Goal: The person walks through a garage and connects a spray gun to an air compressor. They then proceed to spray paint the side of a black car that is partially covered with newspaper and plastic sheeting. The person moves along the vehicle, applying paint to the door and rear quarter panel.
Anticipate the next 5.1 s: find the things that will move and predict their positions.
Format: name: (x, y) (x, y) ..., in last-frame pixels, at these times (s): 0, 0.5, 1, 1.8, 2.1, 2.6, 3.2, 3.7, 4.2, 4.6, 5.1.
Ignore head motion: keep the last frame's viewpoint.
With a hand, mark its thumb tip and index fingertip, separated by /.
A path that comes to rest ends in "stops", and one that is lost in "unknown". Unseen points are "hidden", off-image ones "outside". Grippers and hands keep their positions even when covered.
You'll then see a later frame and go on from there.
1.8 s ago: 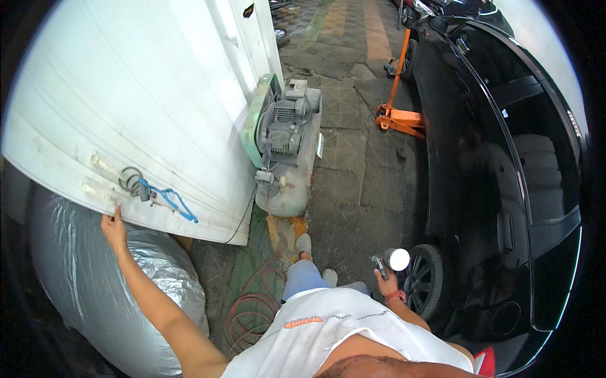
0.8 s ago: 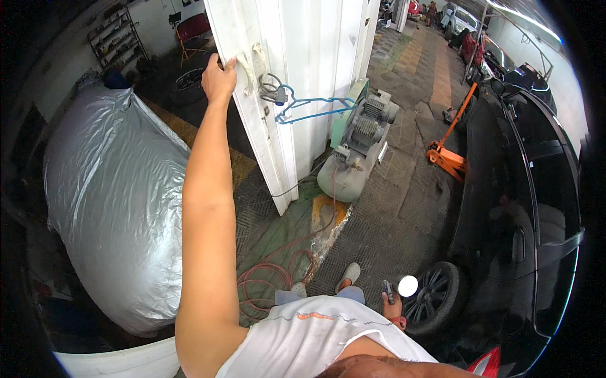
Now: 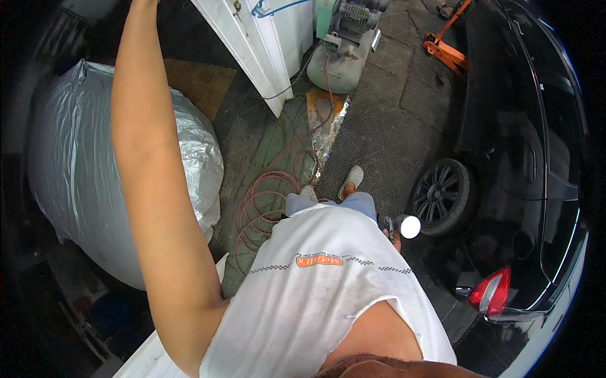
spray gun with silver cup: (400, 227) (400, 198) (396, 140) (327, 109) (311, 106) (306, 112) (273, 97) (258, 127) (260, 117) (262, 115) (270, 105)
white folding door: (254, 43) (263, 24) outside outside outside outside outside outside outside outside outside
red air hose: (270, 203) (269, 199) (261, 184) (306, 77) (300, 78) (311, 79) (270, 131) (267, 151) (270, 146) (267, 143) (276, 130)
left hand: outside outside outside (220, 43)/(222, 48) (237, 32)/(239, 32) outside outside outside outside outside outside
right hand: (386, 230)/(392, 224) (388, 205)/(394, 198) (384, 144)/(389, 141) (309, 112)/(315, 122) (294, 109)/(301, 118) (287, 113)/(301, 120) (258, 95)/(267, 101) (243, 124)/(249, 127) (247, 119)/(253, 119) (246, 115)/(254, 116) (251, 103)/(261, 108)

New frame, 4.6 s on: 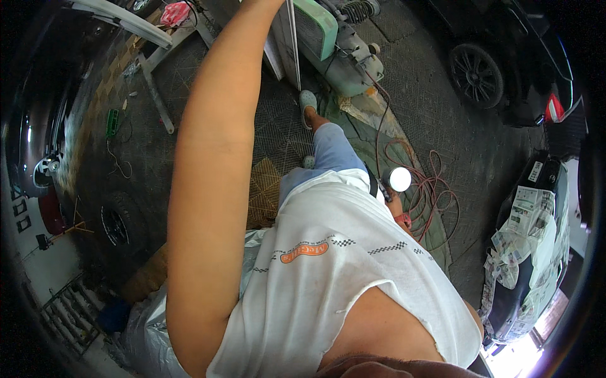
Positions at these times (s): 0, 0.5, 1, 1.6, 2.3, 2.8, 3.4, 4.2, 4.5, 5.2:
spray gun with silver cup: (393, 181) (393, 170) (383, 95) (340, 25) (310, 20) (318, 31) (321, 37) (328, 50) (325, 49) (340, 65)
white folding door: (286, 45) (286, 43) outside outside outside outside outside (338, 8) (333, 7) (348, 18)
red air hose: (429, 197) (429, 185) (426, 168) (331, 106) (278, 66) (284, 71) (286, 70) (290, 77) (289, 72) (304, 85)
left hand: outside outside (272, 38)/(248, 27) (219, 49)/(211, 48) (210, 20)/(209, 15) (201, 24)/(203, 25) (201, 20)/(206, 20) (198, 19)/(204, 16) (211, 26)/(212, 27) (204, 28)/(207, 28)
right hand: (383, 195)/(385, 188) (379, 185)/(385, 178) (366, 104)/(367, 114) (318, 26)/(331, 22) outside (315, 9)/(336, 7) (324, 17)/(339, 17) (333, 30)/(348, 31) (331, 29)/(345, 30) (346, 43)/(363, 44)

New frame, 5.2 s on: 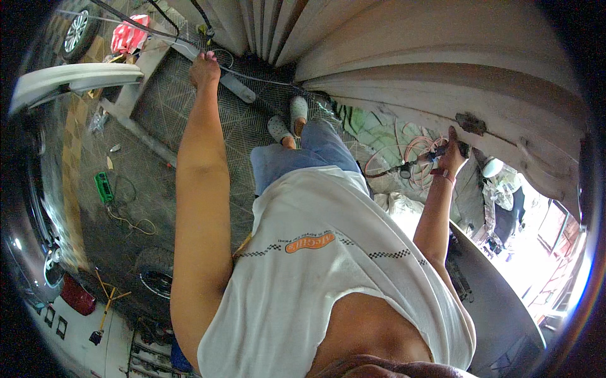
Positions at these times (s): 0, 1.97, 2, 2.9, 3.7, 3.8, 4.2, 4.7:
spray gun with silver cup: (444, 149) (401, 194) (400, 192) (403, 167) (394, 182) (388, 184) (374, 177) (372, 166)
white folding door: (454, 106) (474, 102) stops
red air hose: (412, 161) (439, 188) (440, 188) (434, 183) (441, 184) (441, 185) (437, 181) (435, 178)
left hand: (208, 57)/(210, 55) (284, 199)/(279, 196) (285, 192)/(280, 190) (292, 214)/(286, 214) unknown
right hand: (449, 130)/(459, 128) (391, 188)/(394, 183) (391, 187)/(393, 183) (387, 171)/(389, 164) (377, 182)/(388, 175) (373, 183)/(382, 176) (358, 178)/(367, 172) (353, 168)/(362, 161)

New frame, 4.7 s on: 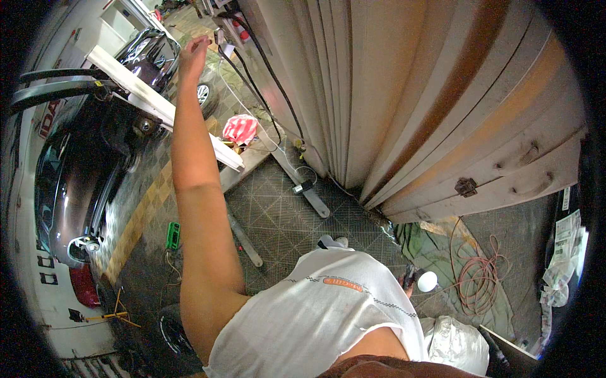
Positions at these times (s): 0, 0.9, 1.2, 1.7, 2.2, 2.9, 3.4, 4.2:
left hand: (209, 40)/(206, 39) (209, 50)/(215, 52) (215, 47)/(217, 48) (223, 37)/(212, 39) (222, 34)/(213, 38) (224, 32)/(213, 36) (210, 42)/(207, 50) (224, 49)/(201, 43)

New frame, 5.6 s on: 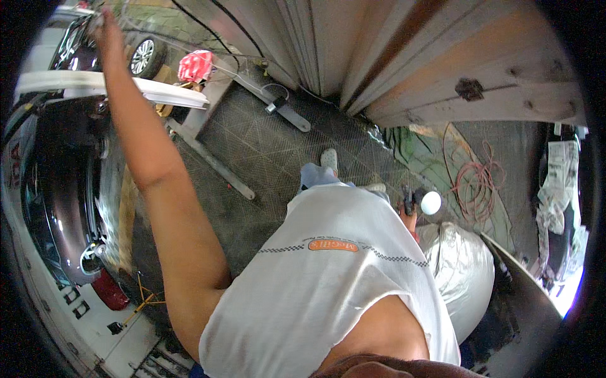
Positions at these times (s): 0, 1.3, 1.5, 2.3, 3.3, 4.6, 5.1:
spray gun with silver cup: (419, 199) (387, 206) (370, 212) (295, 216) (310, 198) (289, 201) (289, 201)
red air hose: (475, 187) (458, 236) (445, 243) (379, 207) (371, 191) (247, 234) (247, 234)
small white plug adapter: (97, 26) (230, 300) (218, 290) (213, 259) (216, 238) hidden (215, 216)
left hand: (111, 8)/(108, 23) (230, 290)/(233, 291) (219, 283)/(220, 280) (217, 258)/(217, 259) (220, 240)/(220, 241) (192, 243)/(193, 243) (176, 214)/(178, 214)
right hand: (401, 204)/(403, 202) (377, 210)/(380, 208) (363, 216)/(369, 205) (307, 225)/(311, 220) (322, 205)/(332, 200) (231, 228)/(233, 223) (218, 218)/(218, 213)

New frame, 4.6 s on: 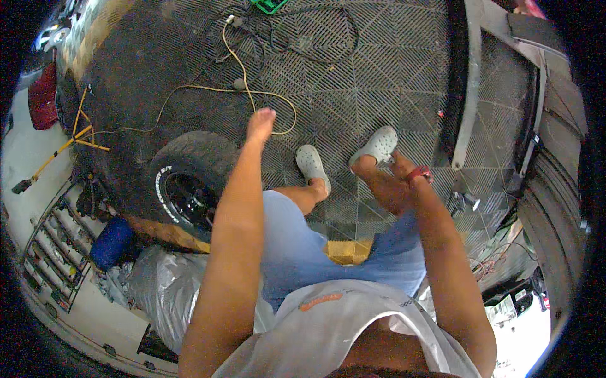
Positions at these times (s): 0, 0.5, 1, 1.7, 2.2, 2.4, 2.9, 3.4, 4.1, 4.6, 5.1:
red air hose: (488, 265) (488, 265) (488, 265) (488, 265) (488, 265) (488, 265) (488, 265) (488, 265) (488, 265) (488, 265) (467, 264)
small white plug adapter: hidden (405, 134) (406, 134) (404, 134) (413, 120) (409, 119) (406, 120) (404, 118) (407, 79) stops
black extension cord with multi-socket head: (238, 23) (238, 23) (299, 44) (328, 53) (401, 115) (402, 118) (402, 117) (405, 119) (397, 73) stops
yellowish cord with white plug: (249, 92) (249, 92) (266, 96) (270, 102) (322, 118) (321, 117) (321, 119) (323, 119) (295, 106) stops
left hand: (275, 114)/(270, 113) (262, 31)/(257, 34) (303, 74)/(296, 69) (329, 55)/(328, 61) (393, 110)/(396, 114) (394, 115)/(398, 117) (396, 115)/(399, 116) (399, 119)/(401, 120) (349, 120)/(347, 118) (381, 303)/(388, 285) (402, 319)/(410, 303)
right hand: (390, 164)/(394, 156) (403, 141)/(407, 133) (404, 142)/(408, 133) (401, 142)/(407, 134) (411, 134)/(417, 130) (409, 135)/(416, 132) (408, 137)/(414, 135) (407, 136)/(413, 133) (349, 125)/(360, 104) (426, 263)/(427, 259) (446, 209)/(454, 207)

